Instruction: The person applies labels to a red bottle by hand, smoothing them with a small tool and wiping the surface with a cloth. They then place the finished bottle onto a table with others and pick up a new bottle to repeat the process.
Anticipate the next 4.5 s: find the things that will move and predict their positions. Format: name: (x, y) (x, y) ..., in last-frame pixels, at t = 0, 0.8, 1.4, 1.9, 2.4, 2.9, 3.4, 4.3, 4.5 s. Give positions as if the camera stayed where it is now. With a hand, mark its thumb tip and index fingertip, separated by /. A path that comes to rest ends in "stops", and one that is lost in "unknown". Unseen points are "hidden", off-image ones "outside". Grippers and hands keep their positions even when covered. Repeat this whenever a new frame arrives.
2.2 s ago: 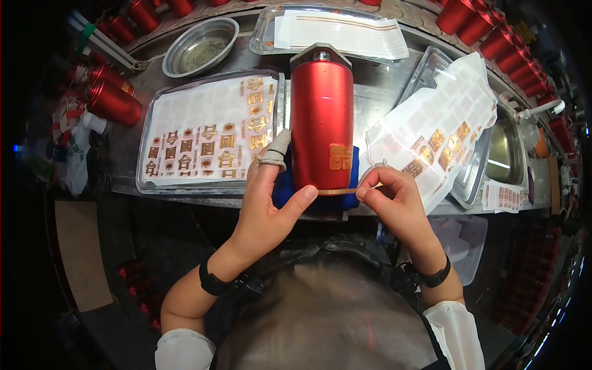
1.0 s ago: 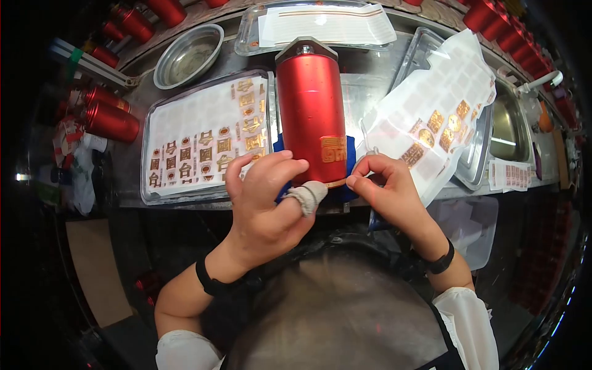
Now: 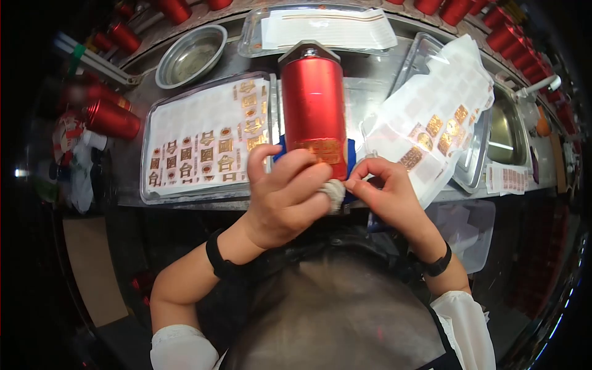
left hand: (322, 193)/(325, 192) (317, 193)/(317, 187) (325, 193)/(333, 192) (318, 193)/(321, 191) (323, 192)/(326, 192) (315, 192)/(322, 190) (311, 190)/(313, 188) (312, 192)/(313, 186) (298, 193)/(302, 189)

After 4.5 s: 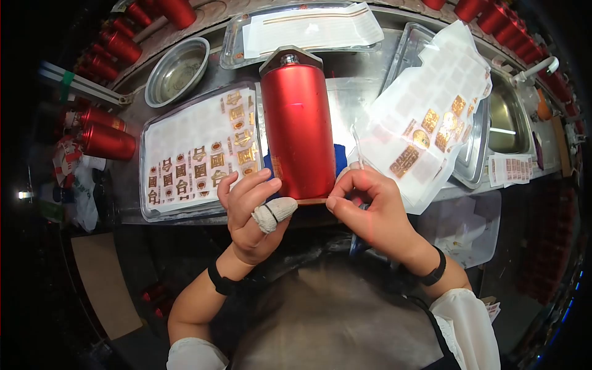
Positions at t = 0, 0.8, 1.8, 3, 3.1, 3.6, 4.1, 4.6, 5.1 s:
left hand: (288, 207)/(289, 204) (304, 201)/(303, 202) (307, 202)/(301, 197) (296, 207)/(305, 206) (301, 212)/(309, 207) (317, 218)/(328, 210) (304, 212)/(303, 182) (298, 206)/(296, 178) (289, 218)/(283, 190)
right hand: (332, 204)/(338, 202) (330, 202)/(337, 203) (333, 205)/(340, 195) (319, 202)/(340, 189) (323, 202)/(340, 190) (351, 210)/(350, 196) (327, 235)/(312, 227) (347, 216)/(335, 211) (360, 201)/(346, 197)

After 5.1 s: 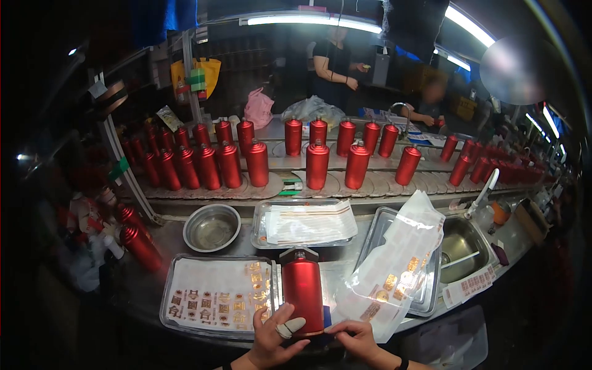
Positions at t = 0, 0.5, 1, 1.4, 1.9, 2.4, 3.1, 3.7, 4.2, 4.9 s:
left hand: (299, 337)/(300, 320) (298, 315)/(288, 291) (291, 312)/(278, 283) (282, 323)/(270, 300) (270, 334)/(264, 319) (266, 339)/(262, 328) (274, 332)/(271, 322) (265, 358)/(264, 356) (247, 363)/(236, 360) (280, 369)/outside
right hand: (338, 334)/(330, 332) (340, 328)/(333, 327) (341, 323)/(337, 323) (343, 329)/(339, 327) (364, 365)/(367, 363) (353, 360)/(355, 351) (351, 353)/(348, 348) (349, 349)/(346, 345) (354, 347)/(351, 345) (379, 356)/(374, 356)

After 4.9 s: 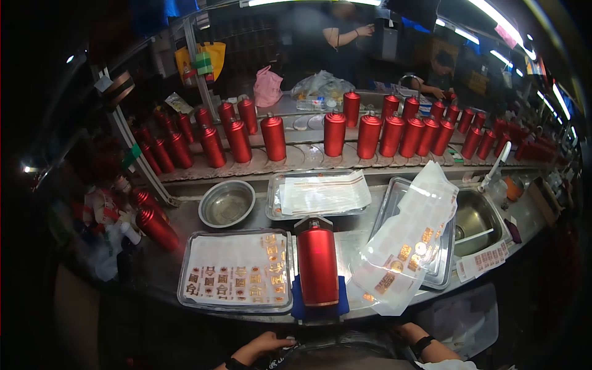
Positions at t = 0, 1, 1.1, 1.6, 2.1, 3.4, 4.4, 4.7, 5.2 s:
thin gold decal strip: (321, 304) (321, 304) (321, 304) (321, 304) (321, 304) (321, 304) (328, 301) (331, 300) (336, 299)
left hand: (295, 343)/(285, 348) (244, 322)/(236, 312) (243, 323)/(231, 314) (241, 334)/(235, 327) (270, 342)/(271, 340) (305, 319)/(302, 300) (309, 319)/(317, 304) (328, 316)/(335, 295) (335, 299)/(330, 259)
right hand: (393, 331)/(388, 330) (392, 324)/(392, 324) (392, 324)/(393, 324) (395, 322)/(399, 322) (388, 327)/(385, 333) (350, 295)/(347, 294) (345, 298)/(340, 295) (357, 293)/(354, 291) (433, 249)/(433, 248)

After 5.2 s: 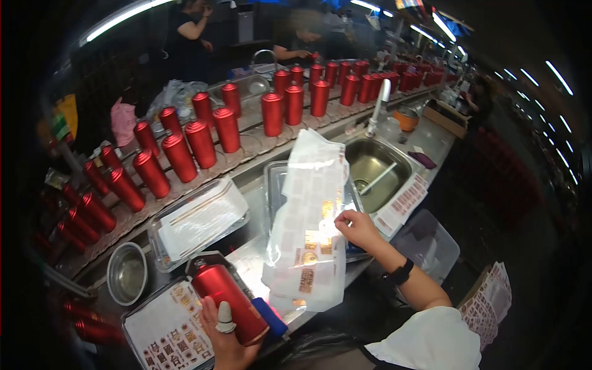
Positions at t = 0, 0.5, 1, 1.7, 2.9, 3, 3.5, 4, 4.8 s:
thin gold decal strip: (259, 334) (259, 335) (261, 333) (258, 337) (255, 339) (257, 339) (248, 339) stops
small square gold label decal: hidden hidden hidden (363, 188) (345, 179) (320, 198) (229, 301) (203, 294) (207, 291)
left hand: (261, 330)/(223, 304) (257, 323)/(227, 299) (258, 321)/(229, 297) (261, 329)/(225, 300) (255, 338)/(206, 306) (258, 337)/(201, 305) (247, 333)/(183, 302) (213, 313)/(198, 304) (208, 304)/(196, 293)
right hand: (338, 224)/(338, 223) (403, 206)/(403, 197) (392, 209)/(389, 197) (370, 189)/(370, 186) (350, 176)/(354, 176) (325, 193)/(330, 193) (235, 298)/(236, 292) (205, 293)/(207, 289) (212, 291)/(218, 271)

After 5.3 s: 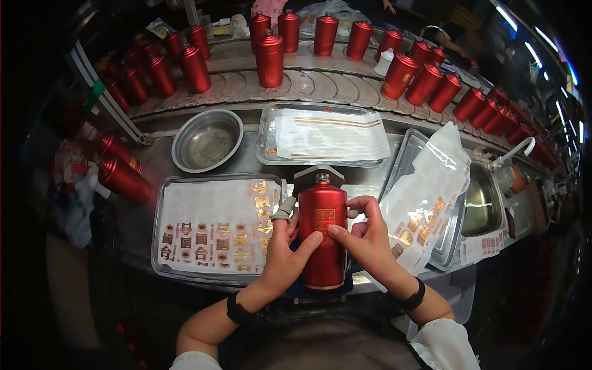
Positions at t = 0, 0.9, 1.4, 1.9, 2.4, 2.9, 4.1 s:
left hand: (319, 235)/(302, 210) (317, 234)/(303, 214) (320, 236)/(303, 212) (318, 234)/(302, 214) (320, 234)/(302, 210) (313, 227)/(299, 207) (385, 331)/(405, 314)
right hand: (332, 230)/(350, 205) (334, 226)/(350, 204) (330, 231)/(349, 204) (331, 229)/(349, 204) (334, 226)/(349, 203) (332, 224)/(348, 202) (345, 214)/(344, 204)

